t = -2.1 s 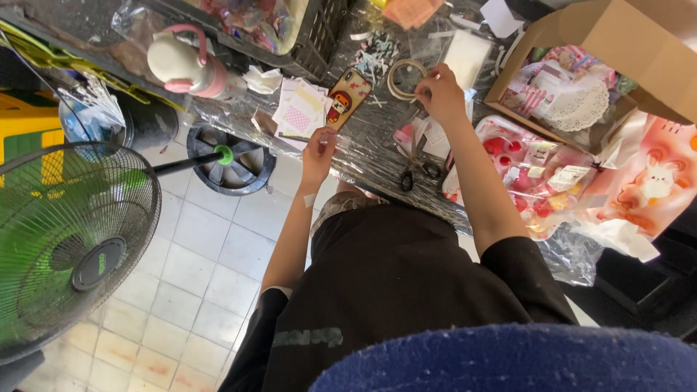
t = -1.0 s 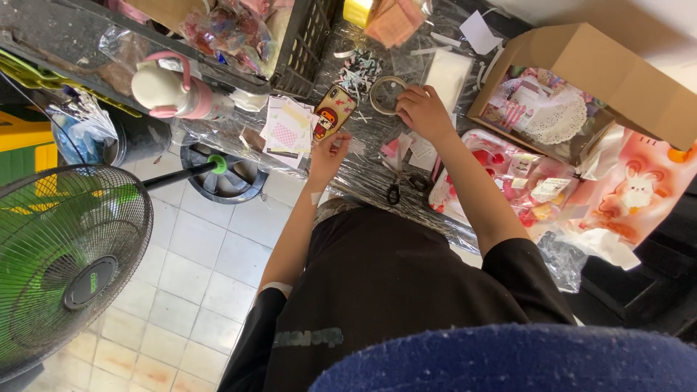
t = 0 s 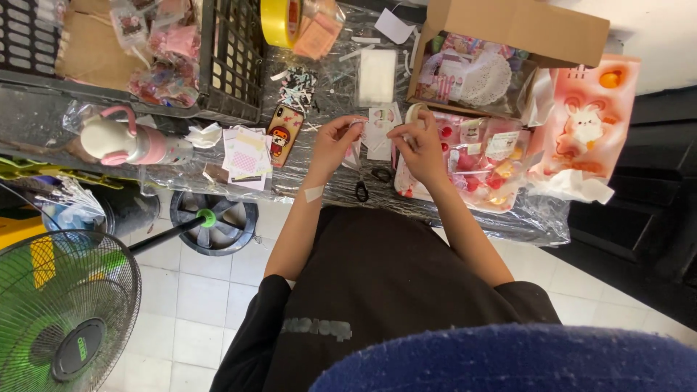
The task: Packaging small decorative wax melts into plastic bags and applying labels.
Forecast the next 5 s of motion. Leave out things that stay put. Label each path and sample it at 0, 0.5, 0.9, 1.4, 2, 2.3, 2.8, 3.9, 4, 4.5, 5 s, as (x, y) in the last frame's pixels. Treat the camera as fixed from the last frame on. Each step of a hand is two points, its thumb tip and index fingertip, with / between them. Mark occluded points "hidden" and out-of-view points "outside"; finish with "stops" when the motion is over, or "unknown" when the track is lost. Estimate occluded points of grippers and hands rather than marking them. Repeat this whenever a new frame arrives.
thin roll of double-sided tape: (415, 118) (444, 125) (402, 148) (385, 156) (386, 158) (385, 158) (384, 158) (387, 150) (387, 151) (388, 152) (390, 157)
small clear plastic packet with label: (356, 126) (356, 125) (357, 128) (369, 129) (369, 132) (369, 132) (368, 131) (371, 130) stops
right hand: (396, 138)/(394, 134) (432, 128)/(425, 121) (402, 139)/(394, 133) (380, 141)/(385, 124) (379, 137)/(380, 132) (377, 134)/(376, 134) (377, 133)/(376, 133) (379, 134)/(382, 128) (379, 135)/(383, 126) (380, 135)/(381, 126) (381, 137)/(379, 120)

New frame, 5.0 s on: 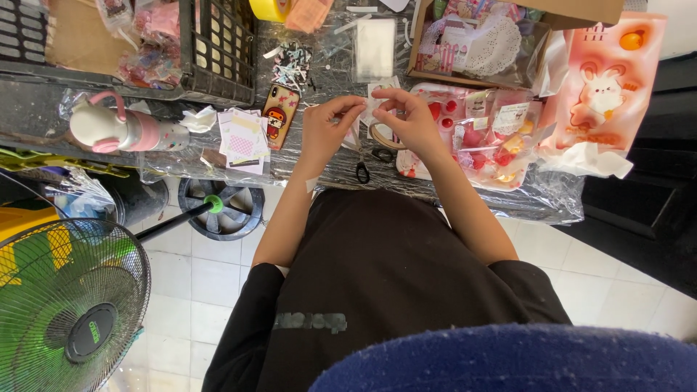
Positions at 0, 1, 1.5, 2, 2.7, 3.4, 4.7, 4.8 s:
thin roll of double-sided tape: (387, 134) (382, 125) (381, 127) (380, 128) (373, 132) (371, 138) (341, 132) (332, 131)
small clear plastic packet with label: (369, 107) (366, 104) (365, 103) (364, 102) (364, 97) (356, 105) (313, 131) (303, 135)
left hand: (363, 108)/(362, 101) (355, 102)/(359, 96) (350, 95)/(354, 90) (347, 94)/(350, 88) (348, 83)/(351, 78) (339, 92)/(341, 87) (315, 133)/(313, 126) (305, 137)/(303, 131)
right hand: (376, 113)/(374, 94) (375, 110)/(372, 92) (381, 106)/(374, 107) (379, 109)/(372, 105) (376, 115)/(373, 115) (376, 115)/(368, 118) (328, 133)/(327, 127) (319, 133)/(317, 124)

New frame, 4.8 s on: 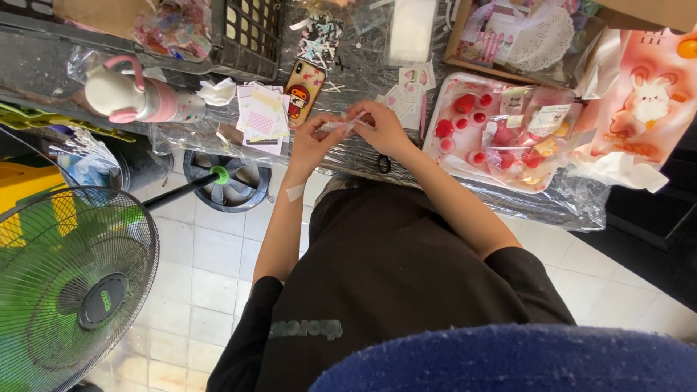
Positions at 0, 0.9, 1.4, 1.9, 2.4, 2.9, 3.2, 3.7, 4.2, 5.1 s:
thin roll of double-sided tape: (366, 123) (309, 117) (321, 110) stops
black-handled scissors: (384, 161) (384, 161) (384, 161) (384, 161) (384, 161) (395, 142) (401, 138) (331, 145) (328, 146) (326, 145)
small clear plastic packet with label: (339, 126) (292, 119) (290, 117) (291, 113) (289, 114) (291, 112) (292, 112) (295, 116) stops
left hand: (342, 128)/(339, 122) (288, 115)/(292, 118) (287, 111)/(291, 115) (294, 114)/(294, 109) (293, 111)/(294, 111) (293, 110)/(295, 110) (295, 110)/(297, 110) (293, 112)/(299, 115) (294, 119)/(302, 119) (295, 119)/(301, 120)
right hand: (355, 125)/(353, 116) (305, 124)/(299, 111) (376, 147)/(380, 128) (380, 157)/(386, 130) (391, 162)/(390, 131) (386, 162)/(391, 133) (386, 154)/(396, 129) (318, 148)/(316, 153) (312, 148)/(310, 152) (312, 146)/(308, 149)

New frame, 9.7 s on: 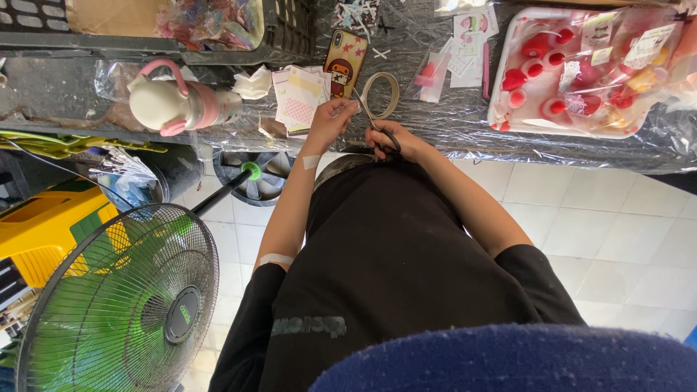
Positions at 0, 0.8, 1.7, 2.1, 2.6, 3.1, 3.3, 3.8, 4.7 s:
black-handled scissors: (374, 125) (374, 123) (372, 122) (379, 112) (376, 129) (384, 109) (386, 106) (405, 96) (402, 108)
small clear plastic packet with label: (350, 108) (348, 110) (348, 110) (337, 109) (351, 105) (357, 95) (357, 96) (360, 95) (371, 85)
left hand: (356, 104)/(357, 109) (357, 107)/(359, 109) (357, 109)/(358, 113) (348, 108)/(352, 108) (357, 107)/(361, 106) (371, 97)/(372, 98) (373, 94)/(375, 95) (374, 90)/(379, 90) (376, 96)/(372, 86)
right hand: (369, 133)/(370, 142) (367, 135)/(370, 140) (363, 136)/(370, 138) (367, 134)/(380, 114) (360, 154)/(374, 129) (367, 139)/(387, 116) (368, 135)/(390, 114) (382, 105)/(398, 99) (389, 89)/(384, 91)

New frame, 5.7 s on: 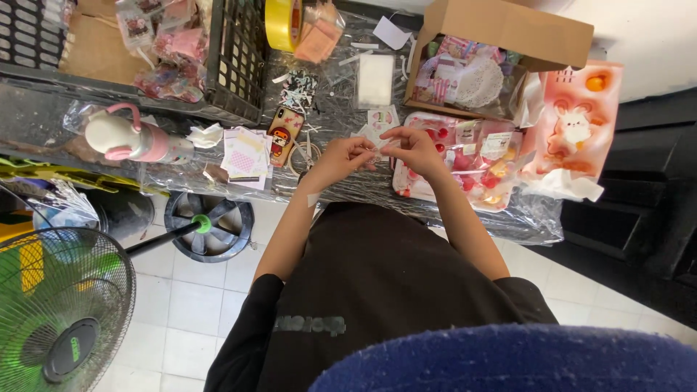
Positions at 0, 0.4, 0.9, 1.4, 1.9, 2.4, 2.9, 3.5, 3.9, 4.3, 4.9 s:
small clear plastic packet with label: (378, 149) (403, 136) (405, 128) (401, 141) (405, 139) (380, 146) (374, 158) (369, 168) (365, 179) (365, 180) (372, 165)
left hand: (372, 153)/(376, 151) (388, 137)/(389, 135) (385, 137)/(388, 131) (382, 148)/(383, 141) (385, 156)/(383, 147) (362, 159)/(360, 152) (369, 159)/(369, 153) (364, 168)/(365, 165) (361, 181)/(363, 178) (363, 180)/(364, 179) (356, 171)/(356, 171)
right hand: (385, 149)/(383, 138) (418, 135)/(412, 120) (423, 131)/(423, 111) (422, 131)/(423, 112) (393, 149)/(402, 120) (402, 136)/(407, 121) (376, 162)/(376, 155) (372, 171)/(373, 165) (368, 181)/(369, 178) (367, 184)/(366, 176) (371, 163)/(374, 154)

